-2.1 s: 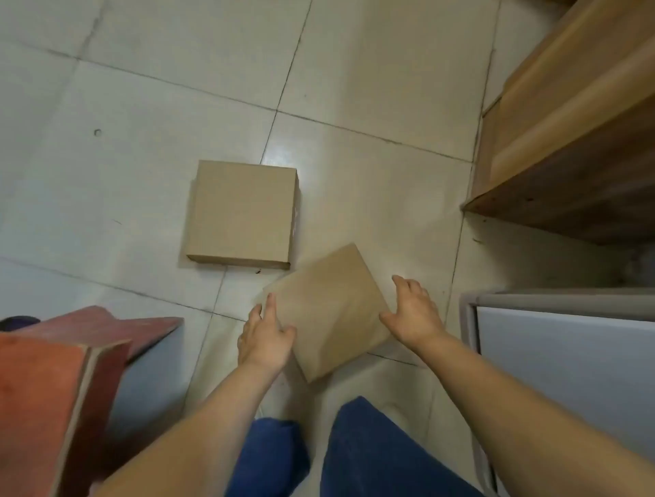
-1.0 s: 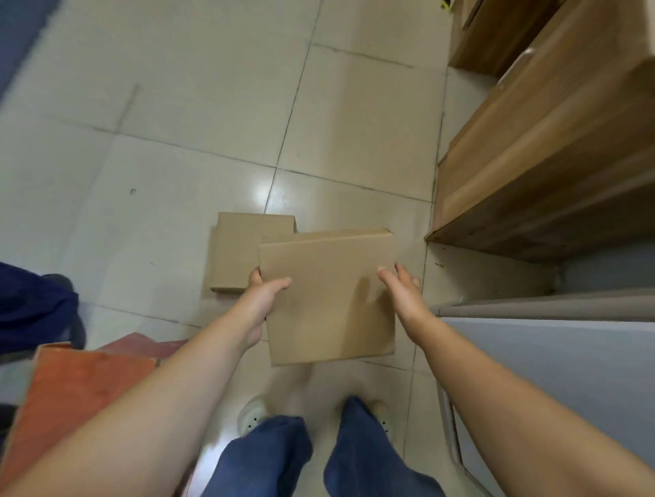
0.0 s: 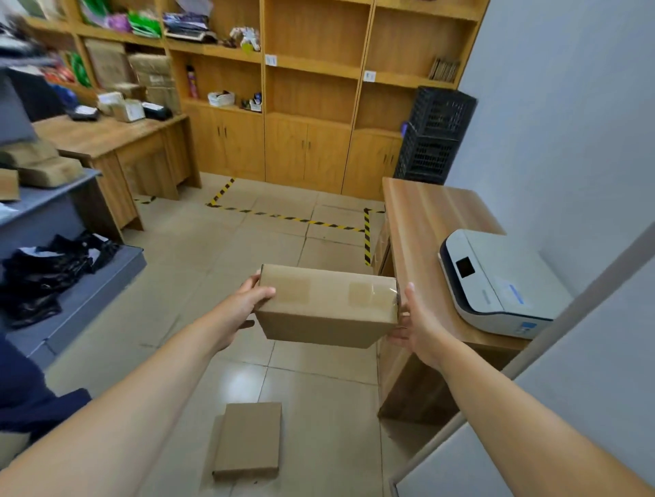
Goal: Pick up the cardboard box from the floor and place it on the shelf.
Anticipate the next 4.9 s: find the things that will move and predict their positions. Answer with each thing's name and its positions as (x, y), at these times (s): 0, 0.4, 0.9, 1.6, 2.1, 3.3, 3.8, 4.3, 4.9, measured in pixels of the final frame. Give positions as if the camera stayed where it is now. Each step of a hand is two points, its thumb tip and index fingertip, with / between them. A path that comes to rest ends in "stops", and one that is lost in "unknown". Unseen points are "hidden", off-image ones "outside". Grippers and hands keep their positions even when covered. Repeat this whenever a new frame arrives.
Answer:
cardboard box labeled 菏泽: (327, 304) (339, 291) (357, 272) (363, 305) (337, 281) (347, 180) (325, 140) (331, 117) (337, 97)
left hand: (277, 288)/(267, 271) (282, 302)/(279, 262) (299, 299)/(280, 254) (298, 303)/(287, 261) (264, 291)/(262, 251) (318, 202)/(307, 181) (304, 160)/(297, 143) (313, 133)/(309, 117) (323, 110)/(316, 97)
right hand: (406, 287)/(388, 312) (418, 275)/(407, 296) (420, 297)/(422, 286) (462, 255)/(466, 231) (423, 223)/(437, 219) (367, 197)/(386, 180) (338, 155)/(358, 142) (340, 131)/(354, 120) (345, 110)/(354, 100)

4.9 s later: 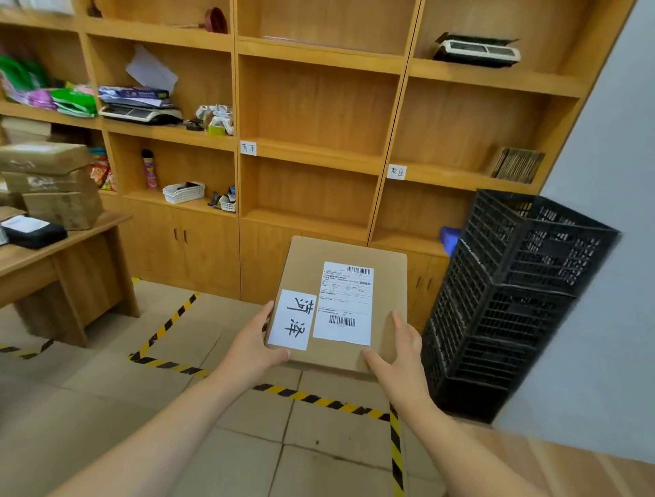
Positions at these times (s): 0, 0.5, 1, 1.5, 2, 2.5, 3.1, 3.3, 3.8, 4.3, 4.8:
cardboard box labeled 菏泽: (340, 304) (305, 220) (298, 192) (279, 164) (260, 149) (258, 131) stops
left hand: (292, 352)/(276, 299) (271, 247)/(261, 213) (274, 210)/(272, 186) (265, 187)/(259, 164) (247, 166)/(243, 149) (244, 149)/(243, 134) (249, 133)/(249, 124) (249, 129)/(251, 125) (245, 135)/(250, 126) (252, 131)/(254, 121) (275, 144)/(281, 141)
right hand: (366, 347)/(395, 308) (313, 252)/(339, 226) (298, 223)/(323, 198) (283, 189)/(296, 166) (262, 169)/(275, 151) (258, 152)/(269, 135) (263, 136)/(270, 126) (263, 130)/(271, 126) (265, 127)/(271, 127) (266, 132)/(272, 125) (283, 149)/(289, 141)

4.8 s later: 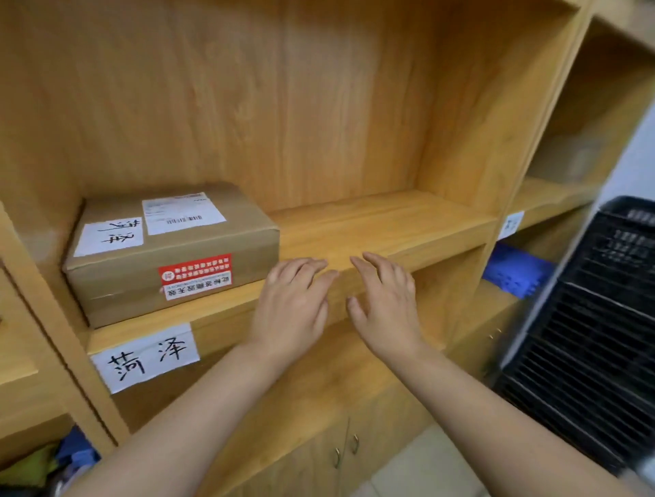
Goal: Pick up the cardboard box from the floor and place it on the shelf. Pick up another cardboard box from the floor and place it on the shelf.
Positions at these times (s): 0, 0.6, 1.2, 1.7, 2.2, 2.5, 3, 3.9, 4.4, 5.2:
left hand: (320, 298)/(332, 275) (621, 449)/(642, 438) unknown
right hand: (352, 299)/(355, 260) outside unknown

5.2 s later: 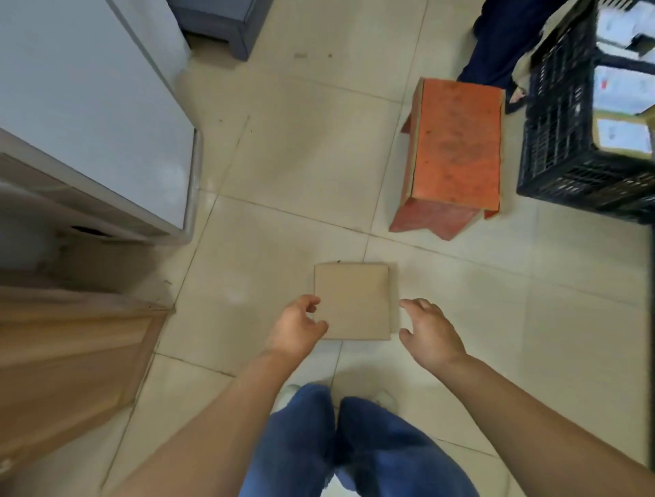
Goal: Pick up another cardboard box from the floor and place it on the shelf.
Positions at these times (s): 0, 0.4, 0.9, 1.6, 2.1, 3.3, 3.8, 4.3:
cardboard box labeled 枣庄: (352, 300) (352, 300) (349, 303) (335, 264) (237, 189) hidden hidden hidden
left hand: (324, 321)/(318, 298) (318, 316)/(310, 297) (326, 313)/(319, 299) (282, 283)/(271, 244) outside/(2, 138) unknown
right hand: (407, 325)/(401, 300) (378, 321)/(376, 299) (368, 313)/(386, 294) (386, 255)/(422, 236) (360, 58)/(425, 78) unknown

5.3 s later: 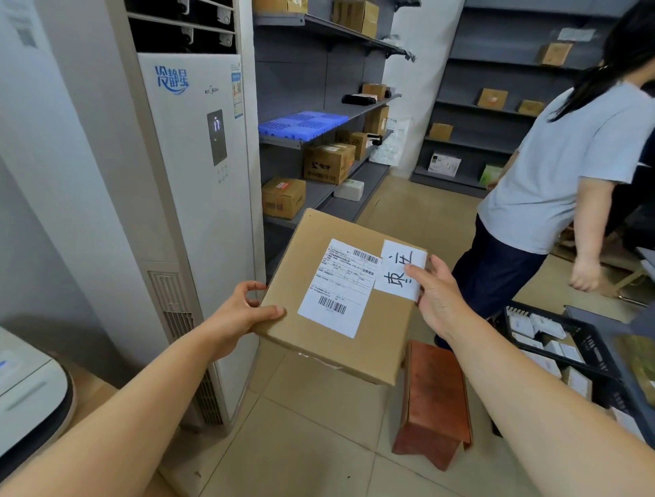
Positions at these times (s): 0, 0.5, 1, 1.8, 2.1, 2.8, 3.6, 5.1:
cardboard box labeled 枣庄: (342, 295) (348, 259) (348, 228) (256, 257) (169, 303) hidden hidden hidden
left hand: (288, 313)/(269, 287) (305, 281)/(283, 269) (318, 261)/(300, 243) (256, 325)/(185, 306) (186, 396)/(69, 385) unknown
right hand: (400, 271)/(418, 257) (368, 306)/(402, 260) (373, 271)/(388, 226) (303, 291)/(295, 232) (240, 335)/(220, 262) outside unknown

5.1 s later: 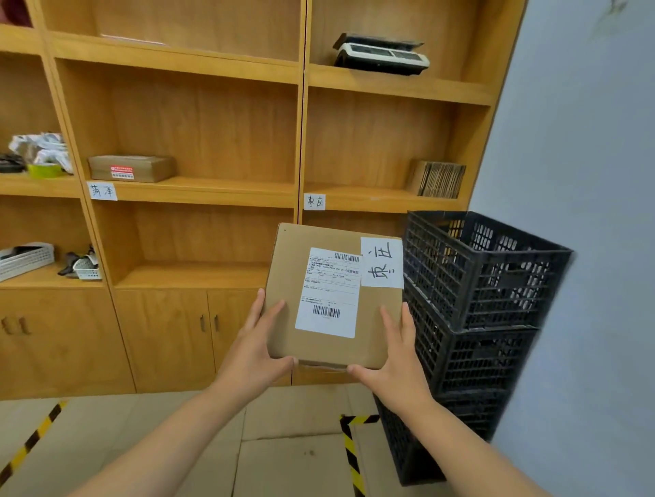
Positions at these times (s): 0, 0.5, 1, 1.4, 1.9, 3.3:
cardboard box labeled 枣庄: (334, 296) (332, 236) (327, 202) (336, 192) (339, 177) (330, 174)
left hand: (299, 356)/(282, 294) (311, 275)/(298, 238) (309, 229)/(304, 205) (320, 214)/(316, 193) (328, 197)/(325, 182) (316, 186)/(321, 168)
right hand: (347, 365)/(386, 301) (343, 279)/(364, 240) (332, 234)/(352, 205) (340, 219)/(358, 196) (347, 199)/(358, 178) (342, 181)/(346, 171)

